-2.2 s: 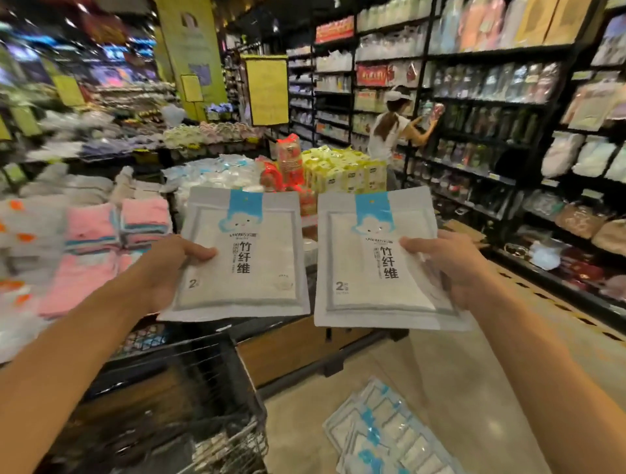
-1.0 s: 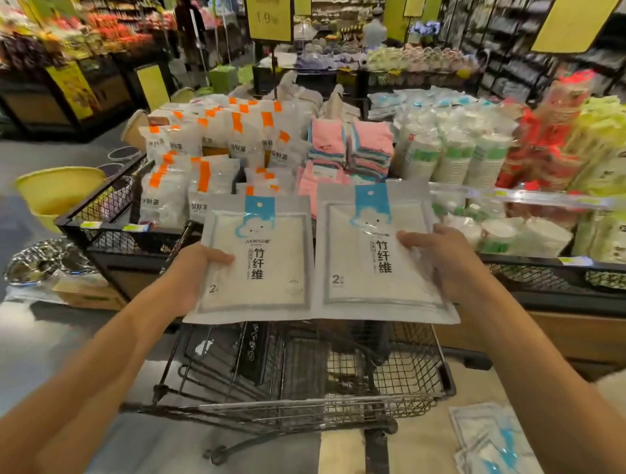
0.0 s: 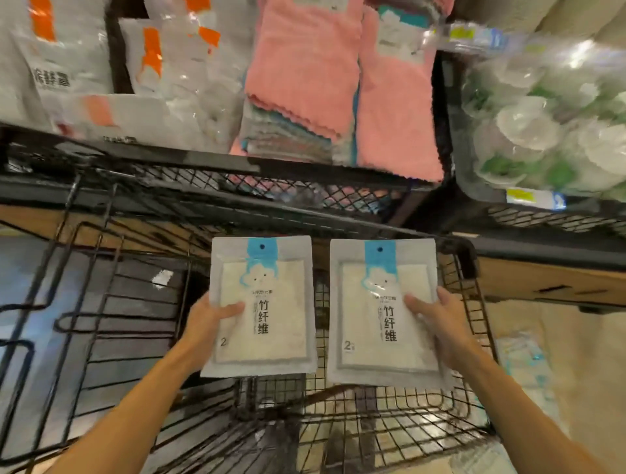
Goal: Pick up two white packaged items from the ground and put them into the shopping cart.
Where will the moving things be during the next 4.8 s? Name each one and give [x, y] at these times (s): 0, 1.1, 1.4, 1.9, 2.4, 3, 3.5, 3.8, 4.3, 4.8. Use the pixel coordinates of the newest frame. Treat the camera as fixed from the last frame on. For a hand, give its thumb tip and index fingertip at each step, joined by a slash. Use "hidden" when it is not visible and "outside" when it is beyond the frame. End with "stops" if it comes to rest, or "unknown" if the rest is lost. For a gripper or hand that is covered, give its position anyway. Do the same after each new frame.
white cloth packet with blue cloud label: [261, 306] [287, 306] [287, 308] [291, 326] [291, 326] [291, 326] [291, 326] [291, 326] hidden hidden
white cloth packet with blue cloud label: [385, 313] [352, 311] [351, 311] [362, 320] [362, 320] [362, 320] [362, 320] hidden hidden hidden
left hand: [245, 306]/[240, 291] [277, 309]/[260, 299] [273, 311]/[258, 292] [277, 278]/[264, 256] [284, 179]/[253, 139] unknown
right hand: [404, 296]/[410, 287] [362, 306]/[377, 296] [362, 305]/[386, 288] [373, 280]/[389, 259] [448, 203]/[475, 161] unknown

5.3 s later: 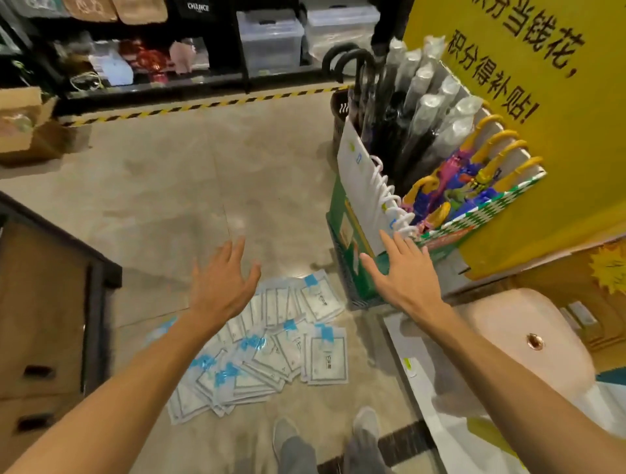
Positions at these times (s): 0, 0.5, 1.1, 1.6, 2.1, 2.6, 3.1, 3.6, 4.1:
white cloth packet with blue cloud label: [269, 356] [269, 356] [269, 356] [269, 356] [294, 344] [283, 342] [268, 330] [214, 294] [9, 289]
white cloth packet with blue cloud label: [327, 355] [327, 355] [327, 355] [327, 355] [331, 349] [336, 343] [322, 321] [295, 268] [175, 213]
left hand: [258, 261]/[239, 235] [281, 300]/[267, 285] [285, 343]/[273, 331] [290, 350]/[269, 339] [289, 345]/[285, 338] [277, 333]/[270, 334] [254, 325]/[253, 322] [191, 286]/[192, 283] outside
right hand: [362, 254]/[383, 229] [357, 297]/[374, 283] [341, 342]/[355, 331] [331, 357]/[349, 341] [338, 350]/[346, 345] [345, 335]/[346, 332] [332, 311]/[333, 306] [306, 249]/[306, 244] [191, 174]/[187, 162]

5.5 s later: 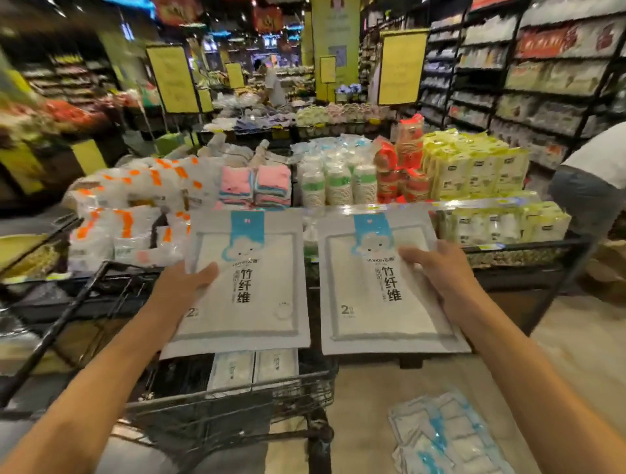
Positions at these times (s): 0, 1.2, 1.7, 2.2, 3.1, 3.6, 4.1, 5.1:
white cloth packet with blue cloud label: [242, 283] [163, 284] [192, 307] [213, 348] [231, 366] [230, 362] [224, 354] [224, 354]
white cloth packet with blue cloud label: [386, 281] [254, 269] [266, 291] [270, 339] [274, 359] stops
left hand: [220, 264]/[215, 266] [145, 278]/[147, 277] [175, 302]/[177, 300] [200, 344]/[202, 342] [223, 359]/[217, 361] [226, 356]/[219, 345] [225, 299]/[218, 294] [264, 180]/[269, 177]
right hand: [399, 250]/[400, 246] [263, 250]/[268, 247] [277, 278]/[279, 273] [278, 326]/[282, 325] [277, 348]/[287, 347] [279, 345]/[290, 327] [259, 304]/[270, 293] [286, 187]/[315, 181]

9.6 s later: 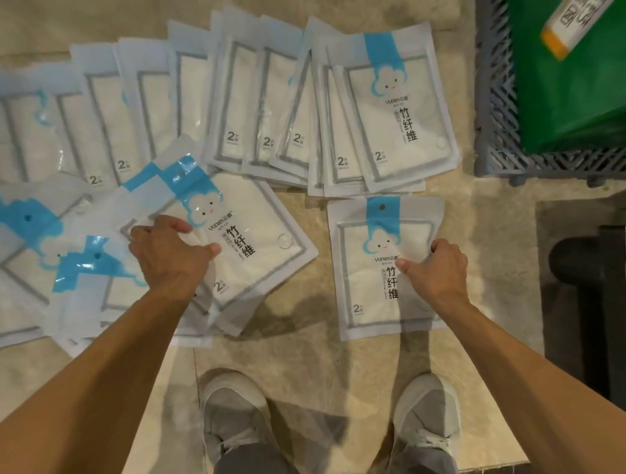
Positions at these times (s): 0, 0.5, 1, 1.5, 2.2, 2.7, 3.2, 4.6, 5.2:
white cloth packet with blue cloud label: [233, 235] [231, 244] [227, 256] [177, 260] hidden hidden hidden hidden hidden
white cloth packet with blue cloud label: [387, 268] [389, 267] [386, 273] [433, 243] hidden hidden hidden hidden hidden
left hand: [217, 243]/[186, 227] [217, 245]/[185, 243] [207, 259]/[201, 240] [152, 268]/[141, 235] unknown
right hand: [398, 258]/[426, 251] [395, 260]/[422, 254] [397, 266]/[404, 249] [461, 220]/[456, 207] unknown

